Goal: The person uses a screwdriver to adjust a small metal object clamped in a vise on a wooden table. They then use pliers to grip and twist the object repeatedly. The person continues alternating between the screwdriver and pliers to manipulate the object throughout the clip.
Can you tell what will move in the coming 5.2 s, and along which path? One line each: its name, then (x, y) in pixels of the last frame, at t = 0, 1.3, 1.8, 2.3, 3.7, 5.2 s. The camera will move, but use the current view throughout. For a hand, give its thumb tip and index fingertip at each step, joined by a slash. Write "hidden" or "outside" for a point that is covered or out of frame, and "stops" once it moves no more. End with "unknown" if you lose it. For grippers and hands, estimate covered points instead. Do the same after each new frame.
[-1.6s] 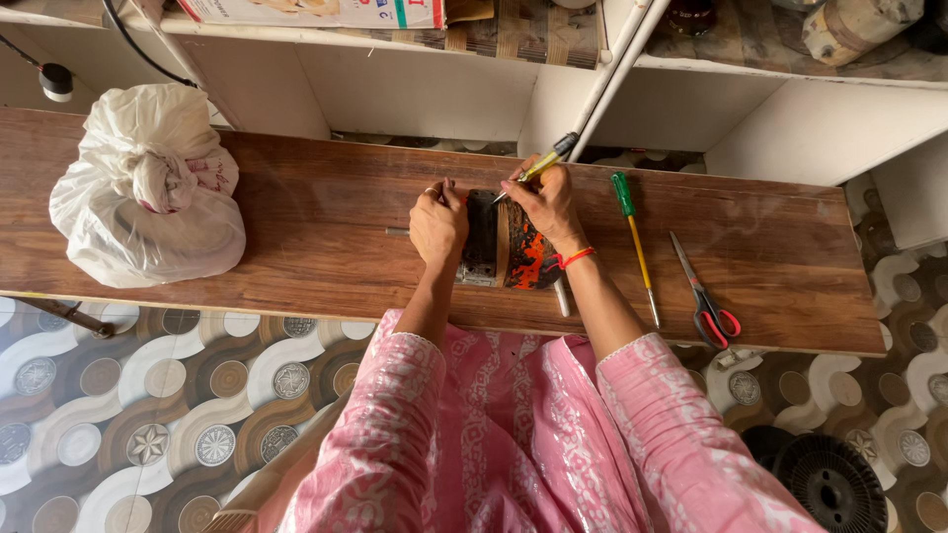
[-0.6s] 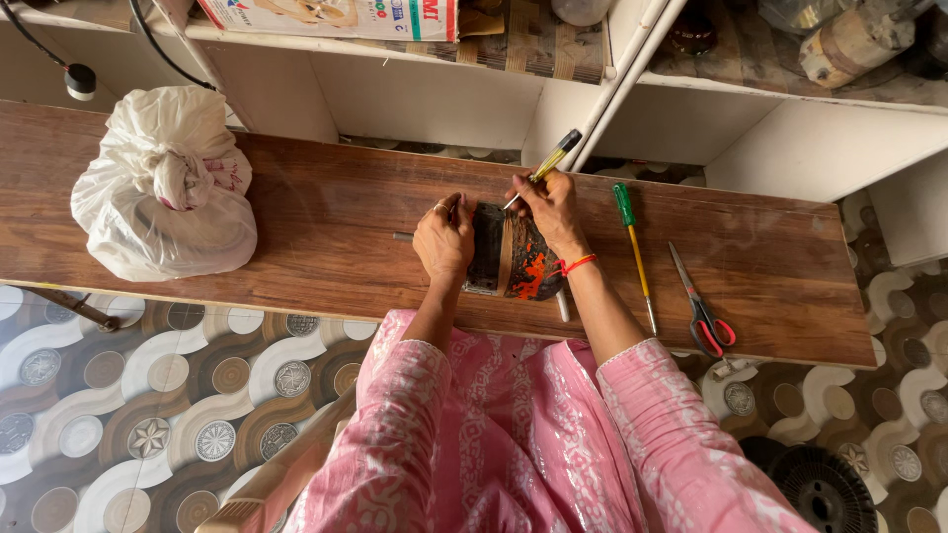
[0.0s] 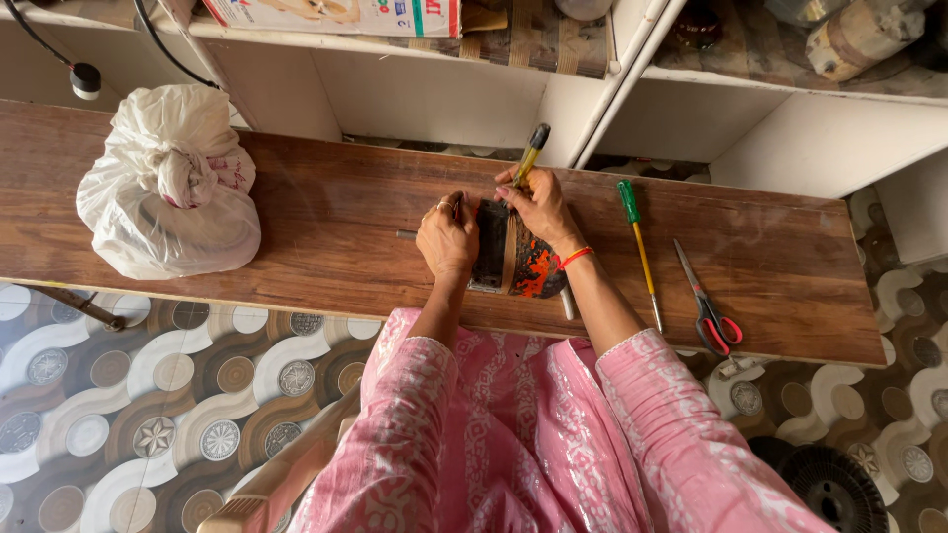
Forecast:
left hand: (462, 199)/(461, 194) (528, 170)/(507, 160) (515, 175)/(513, 171) (515, 188)/(510, 173) (511, 188)/(507, 183) (514, 180)/(509, 178)
right hand: (498, 186)/(499, 181) (509, 190)/(507, 180) (533, 155)/(514, 145) (504, 180)/(504, 169) (504, 179)/(502, 172) (512, 166)/(513, 161)

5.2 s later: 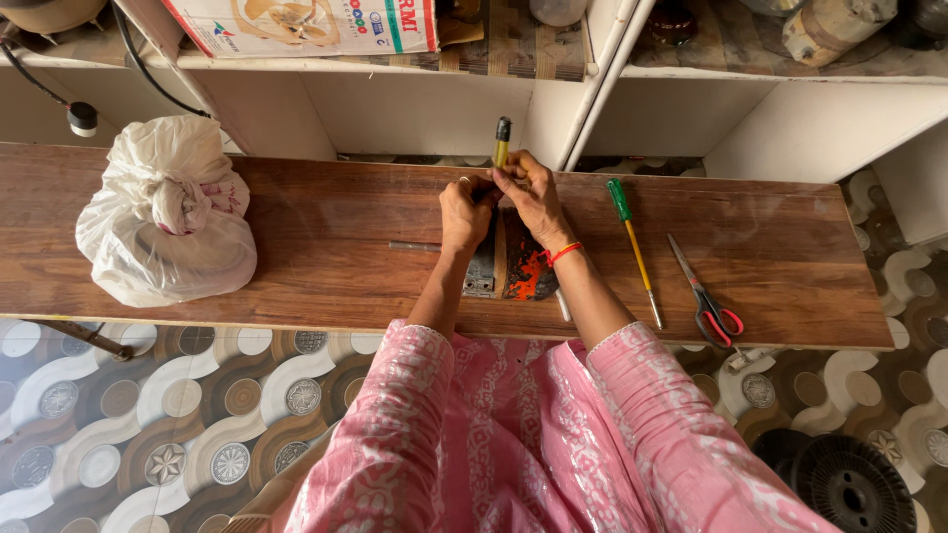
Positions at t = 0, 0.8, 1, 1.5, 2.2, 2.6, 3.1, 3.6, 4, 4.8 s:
yellow screwdriver with black cap: (501, 155) (501, 160) (499, 157) (507, 164) (503, 160) (499, 156) (463, 153) (484, 161) (476, 165) (491, 155)
left hand: (500, 185)/(495, 184) (495, 190)/(491, 190) (499, 191)/(497, 187) (501, 195)/(496, 187) (502, 190)/(500, 184) (494, 190)/(495, 180) (479, 171)/(481, 167) (490, 184)/(486, 177) (491, 189)/(486, 181) (495, 192)/(481, 190)
right hand: (495, 172)/(497, 168) (486, 183)/(501, 184) (496, 174)/(490, 165) (486, 186)/(502, 178) (491, 180)/(504, 181) (495, 174)/(494, 166) (506, 162)/(500, 173) (505, 163)/(497, 180) (510, 152)/(494, 141) (473, 174)/(491, 174)

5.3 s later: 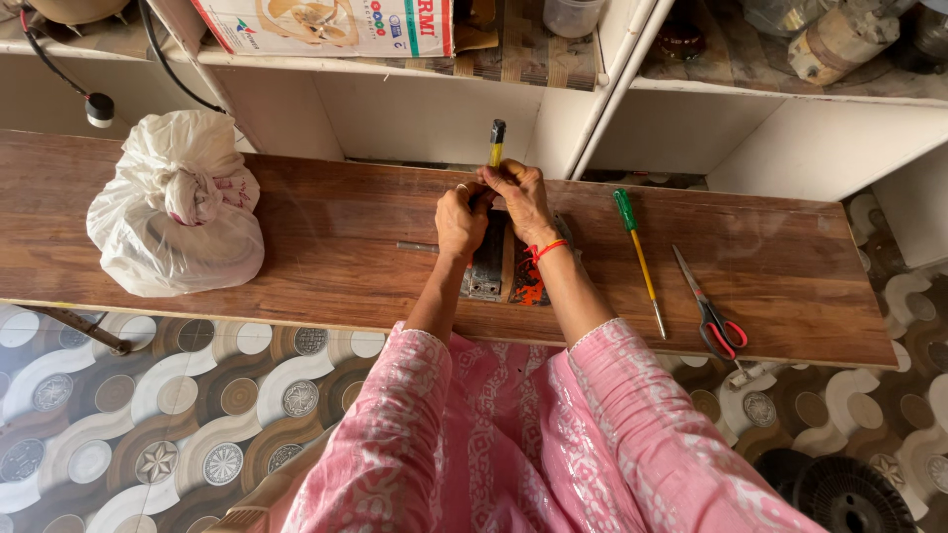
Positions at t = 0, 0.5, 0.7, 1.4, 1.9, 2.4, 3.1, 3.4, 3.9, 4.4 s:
right hand: (483, 172)/(483, 175) (477, 177)/(490, 180) (486, 170)/(477, 173) (482, 174)/(479, 172) (473, 184)/(491, 184) (478, 178)/(482, 177) (477, 178)/(477, 178) (473, 187)/(487, 181) (478, 177)/(484, 179) (513, 155)/(493, 178)

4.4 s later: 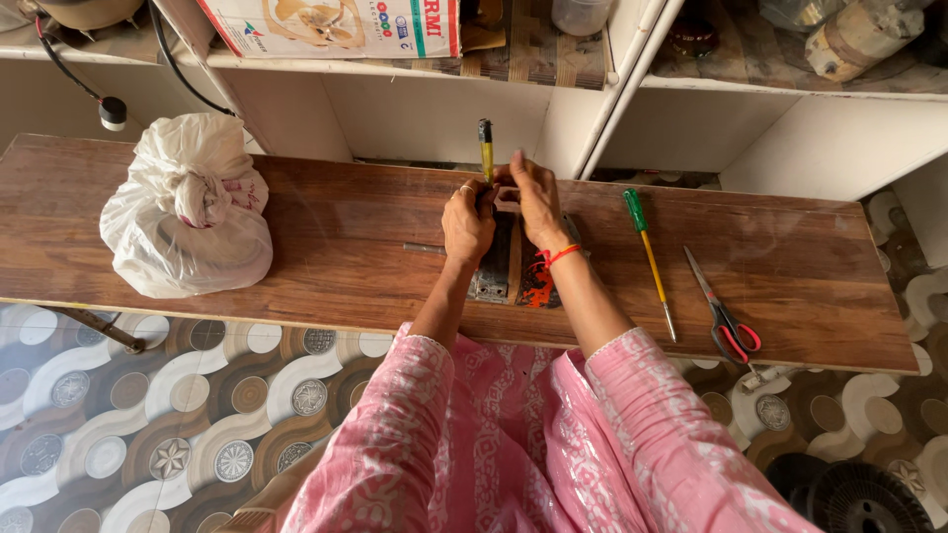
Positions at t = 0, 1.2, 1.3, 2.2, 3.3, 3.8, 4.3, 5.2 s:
yellow screwdriver with black cap: (487, 160) (462, 161) (461, 160) (491, 163) (497, 168) (499, 171) (499, 169) (487, 168)
white-handled pliers: (575, 237) (575, 237) (575, 237) (575, 237) (556, 118) (546, 142) (547, 143) (539, 138)
left hand: (491, 186)/(487, 189) (485, 184)/(468, 172) (479, 183)/(460, 157) (497, 182)/(486, 180) (507, 184)/(496, 183) stops
right hand: (521, 156)/(501, 179) (543, 165)/(530, 182) (542, 167)/(530, 184) (594, 234)/(595, 219) (593, 177)/(586, 119) (602, 191)/(584, 135) (598, 190)/(584, 135) (548, 187)/(549, 150)

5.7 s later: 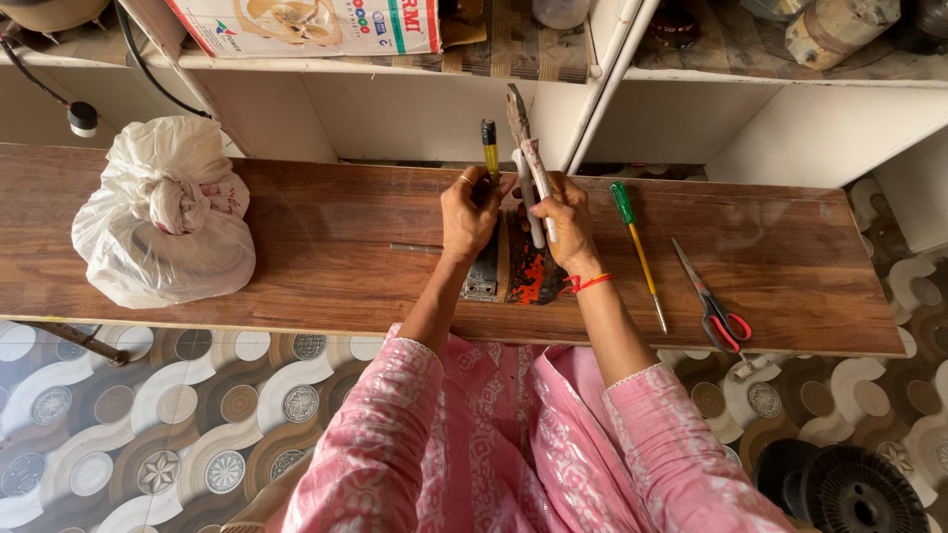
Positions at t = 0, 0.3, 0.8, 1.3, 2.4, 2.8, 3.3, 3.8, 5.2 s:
yellow screwdriver with black cap: (492, 161) (490, 160) (498, 161) (499, 166) (499, 169) (499, 166) (500, 167) (472, 154) (468, 189)
white-handled pliers: (529, 158) (525, 161) (527, 158) (536, 140) (543, 143) (537, 130) (535, 140) (528, 132) (506, 138)
black and orange electric motor: (505, 259) (505, 259) (505, 259) (505, 259) (505, 259) (505, 259) (505, 259) (505, 259) (505, 233)
left hand: (505, 184)/(493, 184) (503, 182)/(494, 178) (504, 188)/(495, 181) (511, 183)/(498, 182) (511, 186)/(499, 184) (510, 187)/(500, 187) (512, 187)/(500, 184) (493, 170)/(482, 177) (485, 206)/(477, 204)
right hand: (539, 208)/(530, 189) (536, 212)/(528, 189) (538, 215)/(533, 165) (581, 186)/(564, 137) (593, 185)/(575, 129) (591, 184)/(573, 128) (589, 191)/(573, 133) (538, 198)/(548, 152) (516, 184)/(514, 146)

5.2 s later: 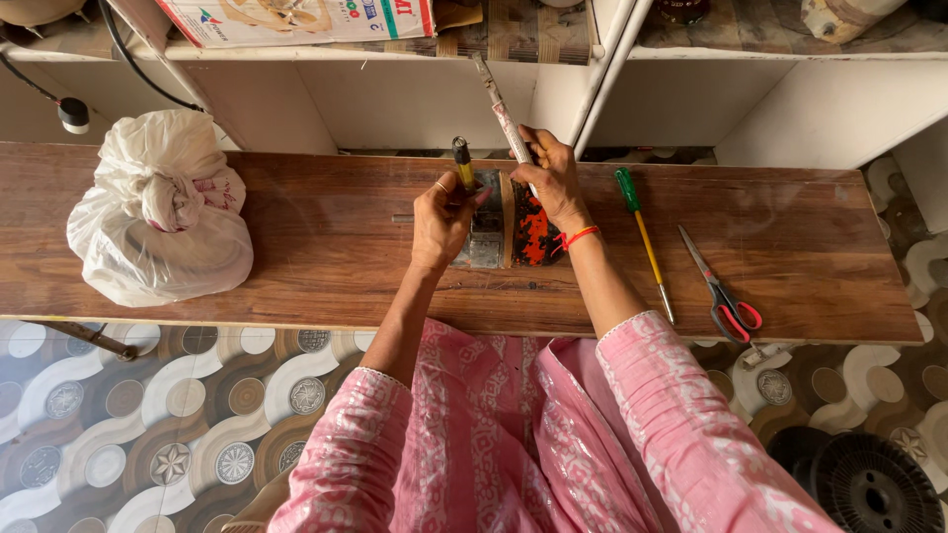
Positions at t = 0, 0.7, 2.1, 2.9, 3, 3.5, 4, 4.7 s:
yellow screwdriver with black cap: (467, 175) (472, 177) (480, 171) (479, 174) (478, 175) (479, 176) (498, 174) (499, 175)
white-handled pliers: (505, 121) (508, 129) (521, 129) (520, 134) (521, 146) (519, 152) (533, 125) (532, 149)
left hand: (484, 192)/(476, 190) (483, 202)/(482, 193) (488, 200)/(485, 187) (488, 201)/(486, 192) (488, 201)/(486, 194) (501, 199)/(493, 188) stops
right hand: (517, 169)/(514, 129) (524, 171)/(514, 137) (586, 163)/(548, 117) (585, 175)/(554, 127) (580, 177)/(552, 130) (566, 202)/(549, 150) (578, 186)/(557, 115) (600, 181)/(567, 121)

